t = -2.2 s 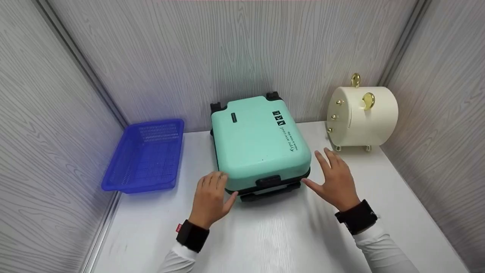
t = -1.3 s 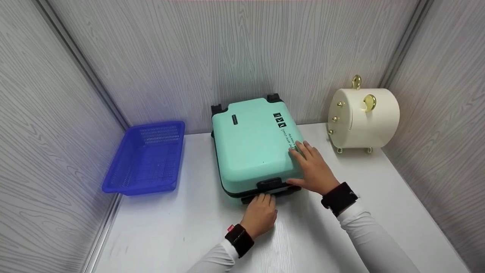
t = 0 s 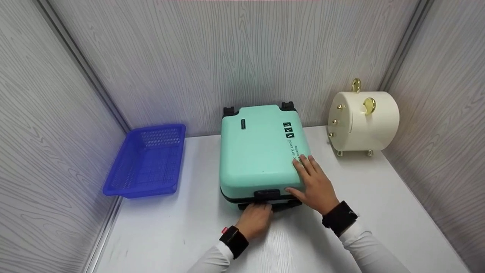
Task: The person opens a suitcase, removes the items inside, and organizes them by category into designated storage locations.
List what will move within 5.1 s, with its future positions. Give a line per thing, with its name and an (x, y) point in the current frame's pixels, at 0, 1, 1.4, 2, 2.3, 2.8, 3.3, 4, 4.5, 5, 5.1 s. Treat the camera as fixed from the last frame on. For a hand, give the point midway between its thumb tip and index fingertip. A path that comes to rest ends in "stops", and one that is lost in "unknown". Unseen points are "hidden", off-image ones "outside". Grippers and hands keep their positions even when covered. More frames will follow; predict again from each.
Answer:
left hand: (267, 208) (268, 197) (268, 196) (267, 194) (265, 194) (266, 194) (265, 195) (265, 195) (267, 193) (275, 195) (279, 196)
right hand: (287, 171) (288, 162) (317, 156) (310, 162) (310, 163) (314, 172) (316, 186) (292, 191) (286, 194) (288, 169) (284, 164)

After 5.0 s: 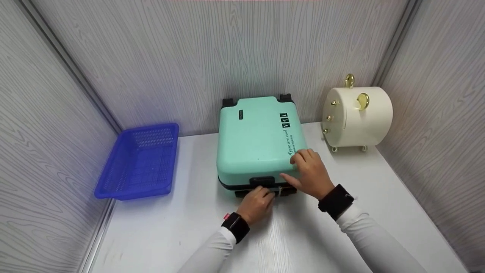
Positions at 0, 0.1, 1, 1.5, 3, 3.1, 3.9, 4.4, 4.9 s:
left hand: (270, 193) (275, 194) (272, 194) (262, 195) (215, 195) (214, 193) (212, 154) (219, 152) (227, 162)
right hand: (283, 166) (278, 161) (273, 158) unknown

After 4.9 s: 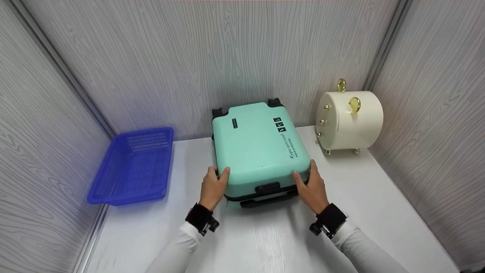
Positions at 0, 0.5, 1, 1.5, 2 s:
left hand: (222, 165) (235, 181) (228, 173) (208, 132) (207, 131)
right hand: (300, 161) (306, 151) (309, 149) (270, 178) (247, 188)

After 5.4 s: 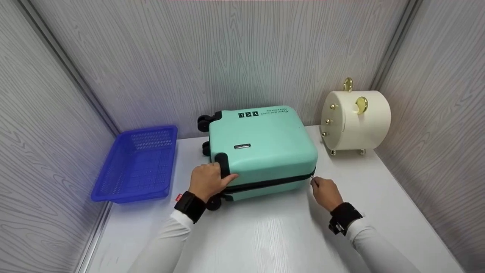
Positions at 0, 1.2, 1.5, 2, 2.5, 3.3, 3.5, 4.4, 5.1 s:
left hand: (224, 174) (246, 178) (256, 179) (256, 175) (266, 173) (200, 134) (200, 141) (202, 149) (218, 163)
right hand: (309, 180) (274, 188) (267, 196) (263, 194) (273, 189) (279, 184) (278, 191) (267, 198) (291, 190)

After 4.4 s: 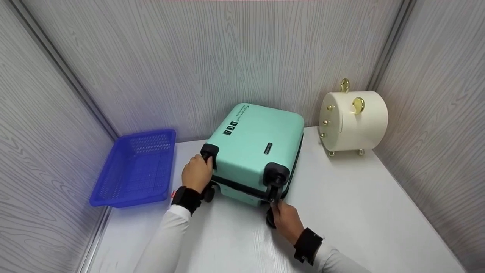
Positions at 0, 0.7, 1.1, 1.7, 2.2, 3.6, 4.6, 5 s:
left hand: (203, 156) (220, 171) (222, 171) (224, 173) (223, 174) (236, 201) (235, 201) (225, 201)
right hand: (268, 202) (291, 193) (281, 193) (264, 195) (246, 199) (280, 158) (290, 159) (291, 159)

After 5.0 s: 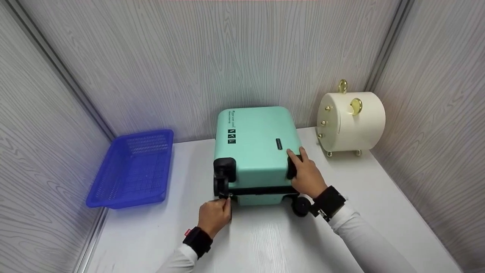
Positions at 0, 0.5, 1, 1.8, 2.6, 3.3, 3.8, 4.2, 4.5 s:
mint green suitcase: (259, 156) (259, 156) (259, 157) (259, 156) (259, 156) (259, 156) (261, 155) (265, 150) (265, 146)
left hand: (224, 202) (215, 202) (204, 189) (206, 180) (216, 144) (225, 147) (225, 147) (228, 145) (226, 143)
right hand: (289, 160) (291, 159) (291, 159) (287, 157) (297, 140) (286, 145) (288, 142) (296, 132) (294, 118)

